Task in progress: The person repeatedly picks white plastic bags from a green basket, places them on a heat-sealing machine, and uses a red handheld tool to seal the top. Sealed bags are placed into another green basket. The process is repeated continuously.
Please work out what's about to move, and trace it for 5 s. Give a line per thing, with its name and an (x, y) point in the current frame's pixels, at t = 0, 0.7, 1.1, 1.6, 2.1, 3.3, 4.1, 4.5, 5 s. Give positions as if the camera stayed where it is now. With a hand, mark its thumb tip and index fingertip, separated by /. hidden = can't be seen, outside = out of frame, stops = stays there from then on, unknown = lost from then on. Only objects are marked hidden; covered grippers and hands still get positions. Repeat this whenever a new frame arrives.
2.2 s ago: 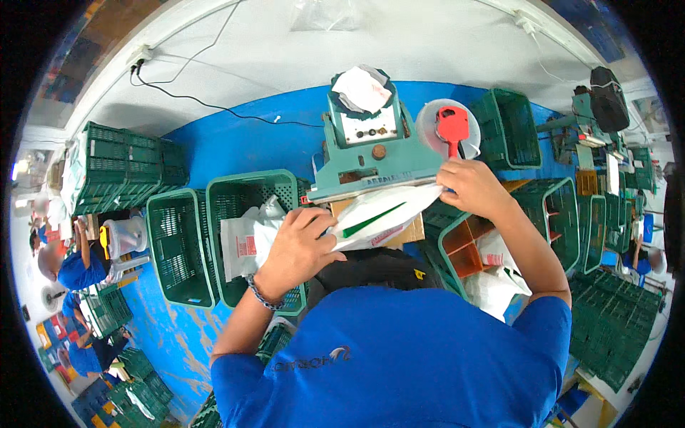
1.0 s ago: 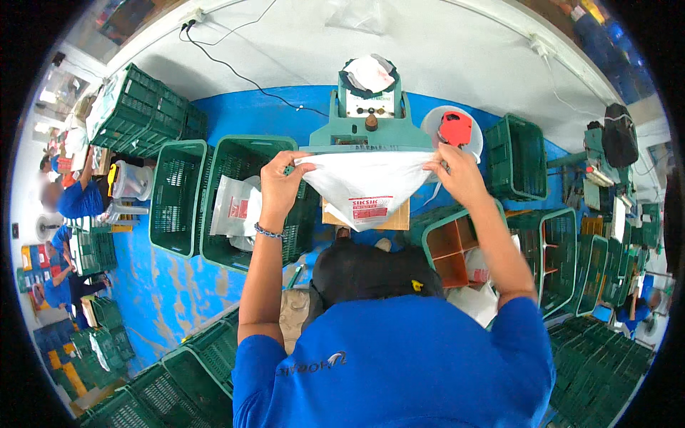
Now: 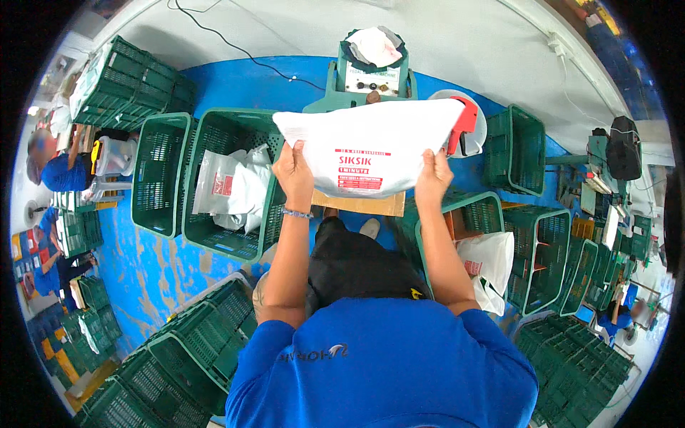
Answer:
white plastic bag with red print: (365, 148) (356, 184) (357, 178) (355, 178) (357, 180) (357, 166) (358, 167) (358, 175) (357, 181)
red handheld label gun: (464, 118) (464, 118) (464, 118) (464, 118) (464, 118) (463, 178) (474, 164) (462, 127) (462, 125)
left hand: (299, 146)/(298, 143) (318, 172)/(317, 179) (314, 174)/(318, 175) (310, 167)/(314, 171) (313, 183)/(315, 180) (310, 141)/(310, 143) (311, 141)/(310, 143) (311, 157)/(312, 158) (312, 163)/(313, 159)
right hand: (424, 151)/(422, 153) (397, 176)/(397, 179) (401, 179)/(396, 181) (400, 172)/(395, 175) (402, 189)/(399, 190) (456, 193)/(454, 187) (462, 191)/(469, 185) (450, 147)/(471, 149) (370, 202)/(378, 186)

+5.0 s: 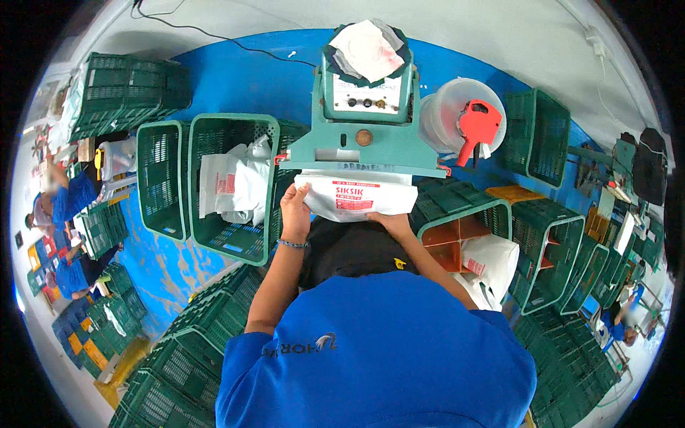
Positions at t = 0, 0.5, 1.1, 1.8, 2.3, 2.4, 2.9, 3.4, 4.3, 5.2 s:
white plastic bag with red print: (355, 197) (358, 192) (355, 194) (352, 194) (353, 188) (352, 186) (352, 177) (352, 177) (356, 190) (359, 183)
left hand: (306, 186)/(307, 179) (337, 210)/(329, 195) (331, 206)/(323, 197) (328, 208)/(316, 196) (326, 203)/(316, 200) (326, 202)/(314, 202) (324, 198)/(313, 202) (323, 199)/(314, 201) (296, 163)/(299, 162) (323, 187)/(321, 199)
right hand: (369, 215)/(380, 195) (367, 214)/(374, 197) (367, 214)/(373, 196) (364, 216)/(369, 199) (366, 215)/(375, 192) (367, 217)/(375, 193) (425, 199)/(429, 181) (424, 166)/(420, 157) (401, 195)/(397, 186) (409, 193)/(410, 189)

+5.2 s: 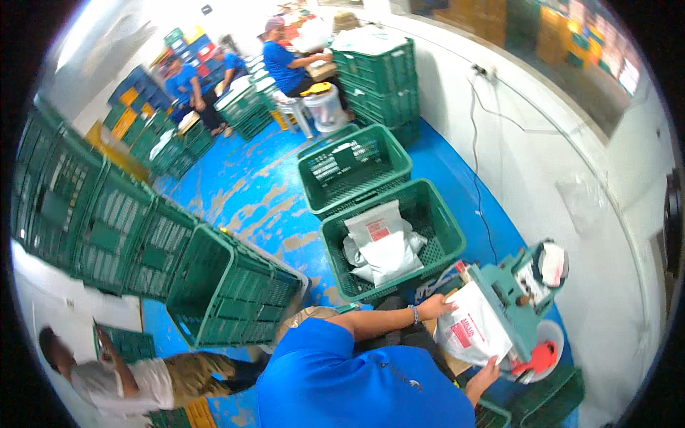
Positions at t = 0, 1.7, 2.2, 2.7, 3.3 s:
white plastic bag with red print: (471, 326) (358, 255) stops
right hand: (494, 357)/(490, 357) (425, 315)/(424, 304) (421, 339)/(421, 329) (410, 354)/(409, 343) (426, 383)/(424, 380)

